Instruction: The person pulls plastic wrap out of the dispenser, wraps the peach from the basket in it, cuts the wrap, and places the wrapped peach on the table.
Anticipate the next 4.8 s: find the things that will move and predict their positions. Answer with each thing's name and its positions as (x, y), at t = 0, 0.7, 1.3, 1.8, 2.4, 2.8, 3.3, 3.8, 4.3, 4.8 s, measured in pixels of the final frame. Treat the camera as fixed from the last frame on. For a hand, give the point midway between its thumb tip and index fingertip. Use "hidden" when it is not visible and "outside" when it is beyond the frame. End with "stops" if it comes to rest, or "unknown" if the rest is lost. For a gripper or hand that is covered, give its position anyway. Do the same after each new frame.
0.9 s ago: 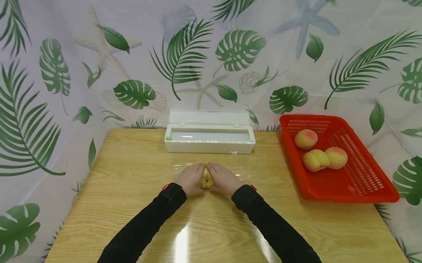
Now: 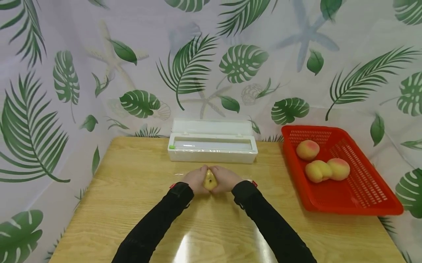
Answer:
yellow-pink peach: (210, 180) (212, 174) (208, 173) (207, 171) (206, 169) (207, 170) (206, 169) (210, 167) stops
left hand: (216, 177) (217, 172) (215, 166) (215, 162) (213, 161) (213, 159) (212, 158) (216, 164) stops
right hand: (217, 175) (221, 172) (221, 172) (221, 165) (218, 165) (217, 164) (217, 164) (215, 163) (219, 163) (219, 162)

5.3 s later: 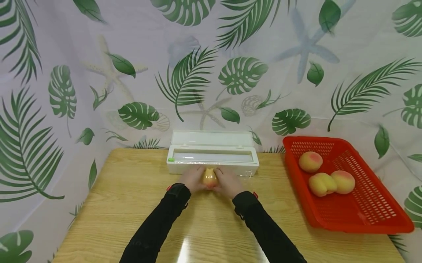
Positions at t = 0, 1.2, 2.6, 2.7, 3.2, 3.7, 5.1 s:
sheet of clear plastic wrap: (211, 175) (201, 178) (202, 172) stops
left hand: (215, 175) (188, 162) (183, 157) stops
right hand: (219, 175) (207, 167) (179, 157) (179, 157) (180, 158) (183, 156) (212, 157)

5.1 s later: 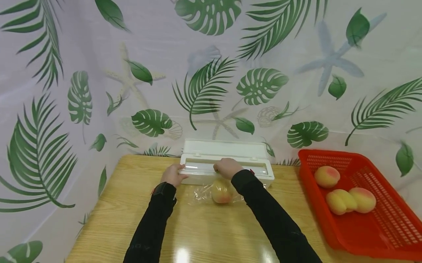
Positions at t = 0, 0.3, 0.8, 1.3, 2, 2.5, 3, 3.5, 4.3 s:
left hand: (195, 167) (196, 167) (195, 167) (195, 167) (194, 168) (195, 168) (195, 168) (194, 168) (226, 188)
right hand: (225, 169) (229, 169) (239, 170) (250, 172) (262, 173) (266, 174) (272, 174) (268, 171) (233, 187)

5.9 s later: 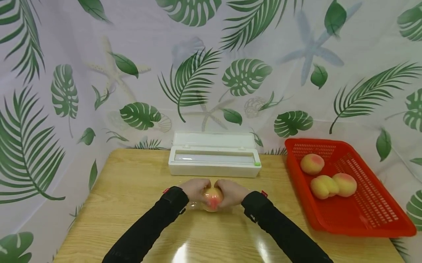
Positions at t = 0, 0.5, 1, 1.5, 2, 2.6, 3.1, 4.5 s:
yellow-pink peach: (212, 199) (211, 199) (209, 196) (210, 191) (219, 173) (220, 180) (219, 185) (220, 201)
sheet of clear plastic wrap: (211, 199) (209, 200) (209, 196) (206, 190) (218, 169) (219, 176) (217, 178) (220, 200)
left hand: (216, 191) (217, 188) (215, 181) (197, 164) (206, 172) (223, 178) (228, 183) (229, 194)
right hand: (222, 192) (218, 193) (217, 190) (219, 185) (229, 170) (231, 176) (231, 181) (230, 186)

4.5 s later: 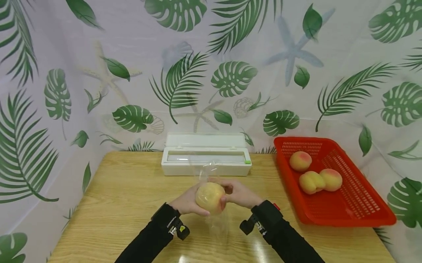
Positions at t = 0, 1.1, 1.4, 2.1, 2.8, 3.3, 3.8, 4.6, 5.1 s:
yellow-pink peach: (211, 198) (218, 175) (219, 170) (206, 171) (204, 178) (199, 176) (189, 173) (193, 174) (194, 173)
sheet of clear plastic wrap: (212, 197) (214, 168) (215, 168) (207, 171) (199, 173) (195, 174) (190, 173) stops
left hand: (220, 191) (211, 178) (217, 177) (214, 167) (212, 173) (207, 173) (198, 168) (202, 171) (203, 170)
right hand: (220, 183) (227, 171) (229, 171) (218, 181) (221, 177) (224, 192) (227, 186) (223, 183) (228, 174)

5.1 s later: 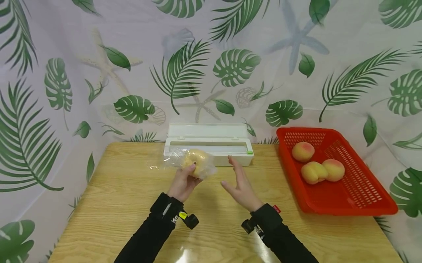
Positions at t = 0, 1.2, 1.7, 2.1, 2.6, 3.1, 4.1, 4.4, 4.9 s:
yellow-pink peach: (196, 163) (211, 170) (207, 169) (211, 173) (212, 170) (211, 173) (217, 167) (214, 166) (213, 164)
sheet of clear plastic wrap: (191, 162) (204, 171) (199, 167) (205, 168) (207, 162) (208, 165) (216, 159) (214, 157) (214, 155)
left hand: (205, 160) (221, 167) (216, 166) (217, 167) (217, 164) (217, 166) (216, 161) (214, 160) (208, 158)
right hand: (231, 164) (218, 167) (226, 162) (224, 164) (223, 163) (220, 163) (227, 155) (225, 154) (221, 155)

